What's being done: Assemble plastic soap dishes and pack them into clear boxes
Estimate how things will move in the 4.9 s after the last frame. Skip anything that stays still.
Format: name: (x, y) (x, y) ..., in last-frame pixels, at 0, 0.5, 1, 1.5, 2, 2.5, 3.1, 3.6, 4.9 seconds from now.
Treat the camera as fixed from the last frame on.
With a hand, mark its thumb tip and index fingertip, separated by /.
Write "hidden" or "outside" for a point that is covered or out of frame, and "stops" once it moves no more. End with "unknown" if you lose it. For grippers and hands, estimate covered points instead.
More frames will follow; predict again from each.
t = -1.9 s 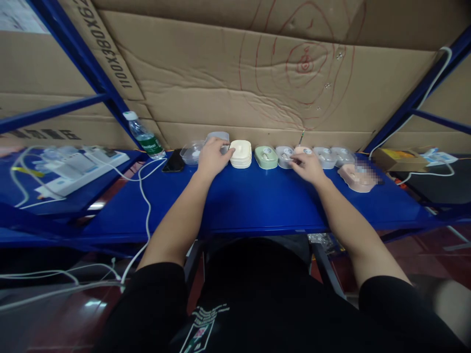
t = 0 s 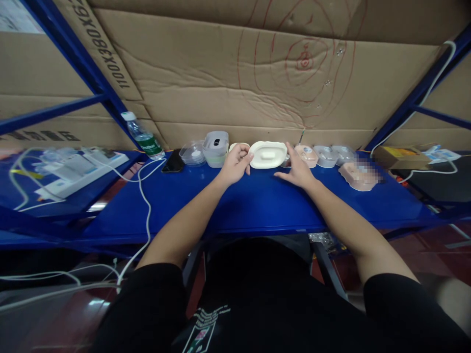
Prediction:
cream soap dish base: (268, 155) (263, 176) (262, 181) (262, 182) (262, 182) (262, 182) (262, 182) (262, 182) (263, 187)
grey slotted soap dish tray: (216, 142) (216, 142) (216, 142) (216, 141) (218, 136) (269, 151) (266, 159) (263, 163) (263, 177)
left hand: (255, 153)/(249, 153) (257, 187)/(261, 172) (251, 192)/(253, 173) (224, 150)/(220, 147) (222, 150)/(222, 147) (256, 157)/(250, 159) (252, 150)/(247, 158) (250, 154)/(252, 157) (255, 192)/(253, 178)
right hand: (275, 174)/(285, 140) (273, 191)/(269, 167) (274, 195)/(267, 171) (273, 194)/(268, 171) (273, 193)/(267, 173) (273, 174)/(275, 154) (279, 164)/(285, 165) (279, 164)/(278, 152) (275, 189)/(276, 174)

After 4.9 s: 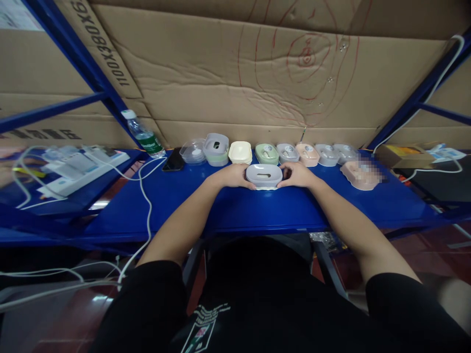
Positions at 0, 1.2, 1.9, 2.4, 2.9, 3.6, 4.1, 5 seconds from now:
left hand: (256, 191)/(253, 177) (256, 189)/(255, 177) (254, 191)/(251, 176) (253, 192)/(254, 174) (254, 194)/(254, 175) (254, 193)/(256, 174) (254, 193)/(254, 176) (247, 165)/(240, 161)

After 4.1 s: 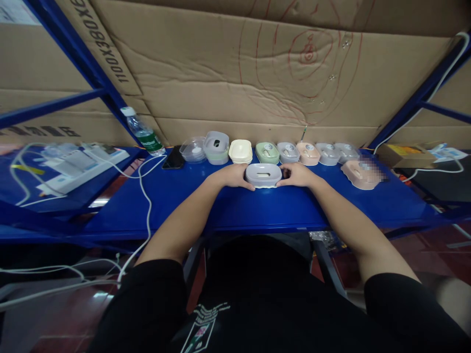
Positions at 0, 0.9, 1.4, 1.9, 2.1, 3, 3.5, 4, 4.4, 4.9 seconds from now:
clear soap dish lid: (193, 148) (193, 148) (193, 147) (193, 146) (194, 145) (193, 142) (184, 125) (254, 155) (262, 155) (263, 155)
left hand: (254, 191)/(255, 174) (247, 164)/(241, 159) (200, 147)/(195, 149) (203, 152)/(197, 155) (201, 148)/(195, 153) (201, 146)/(189, 148) (179, 127)/(181, 135) (241, 145)/(235, 155) (253, 142)/(245, 158) (254, 146)/(250, 139)
right hand: (275, 187)/(276, 174) (274, 188)/(274, 173) (274, 187)/(273, 171) (273, 182)/(269, 167) (273, 182)/(270, 166) (273, 182)/(270, 166) (272, 181)/(271, 166) (274, 175)/(275, 154) (274, 172)/(275, 150) (276, 169)/(275, 148)

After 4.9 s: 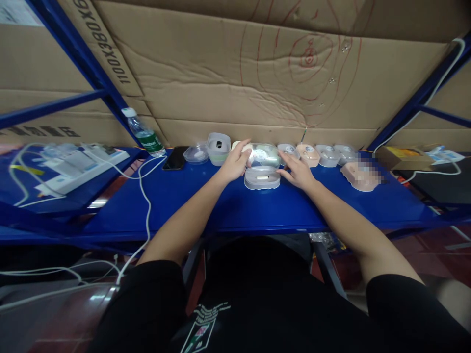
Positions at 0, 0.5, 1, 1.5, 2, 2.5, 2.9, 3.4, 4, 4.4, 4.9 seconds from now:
grey slotted soap dish tray: (262, 177) (262, 177) (262, 177) (262, 177) (262, 179) (262, 178) (262, 178) (263, 179) (264, 179) (267, 180) (275, 182)
clear soap dish lid: (263, 156) (264, 157) (264, 159) (263, 170) (262, 175) (262, 174) (262, 174) (263, 174) (264, 174) (267, 175) (275, 177)
left hand: (254, 148)/(250, 141) (259, 178)/(253, 141) (260, 179)/(253, 152) (258, 184)/(251, 163) (258, 190)/(252, 171) (253, 190)/(253, 174) (253, 190)/(253, 173) (253, 190)/(254, 173) (255, 189)/(253, 177) (257, 188)/(254, 180) (257, 186)/(255, 175)
right hand: (277, 170)/(276, 149) (278, 172)/(278, 154) (278, 174)/(278, 153) (274, 180)/(274, 161) (274, 184)/(273, 165) (274, 184)/(271, 164) (273, 186)/(272, 165) (272, 185)/(268, 165) (273, 188)/(268, 167) (272, 185)/(265, 168) (269, 186)/(266, 174)

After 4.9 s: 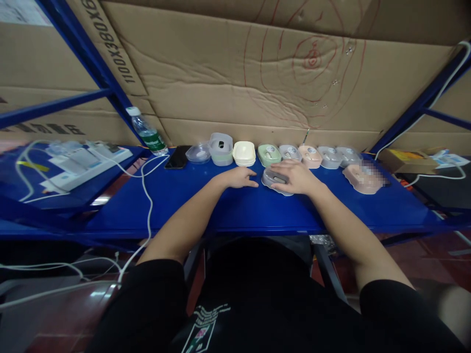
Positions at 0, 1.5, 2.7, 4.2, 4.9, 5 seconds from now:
grey slotted soap dish tray: (277, 182) (335, 182) (341, 182) stops
clear soap dish lid: (277, 177) (334, 175) (342, 177) stops
cream soap dish base: (244, 152) (244, 152) (244, 152) (269, 169) (266, 181) (266, 183)
left hand: (258, 186)/(257, 176) (259, 186)/(256, 175) (236, 154)/(233, 148) (258, 172)/(253, 168) (241, 153)/(240, 153) (230, 144)/(229, 144)
right hand: (271, 187)/(268, 174) (325, 171)/(326, 167) (280, 178)/(278, 171) (277, 185)/(275, 155) (273, 195)/(267, 173) (273, 195)/(267, 174)

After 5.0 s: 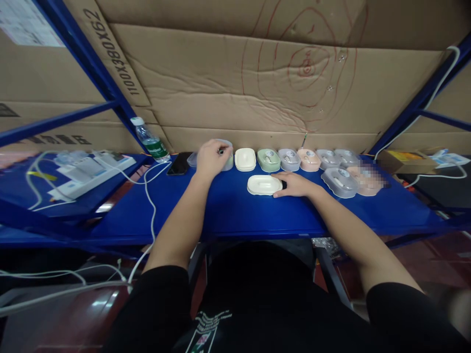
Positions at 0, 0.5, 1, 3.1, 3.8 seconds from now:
grey slotted soap dish tray: (224, 150) (222, 151) (219, 136) (265, 183) (264, 184)
left hand: (230, 150)/(229, 149) (226, 161)/(219, 155) (220, 148)/(214, 151) (245, 177)/(241, 169) (201, 157)/(199, 158)

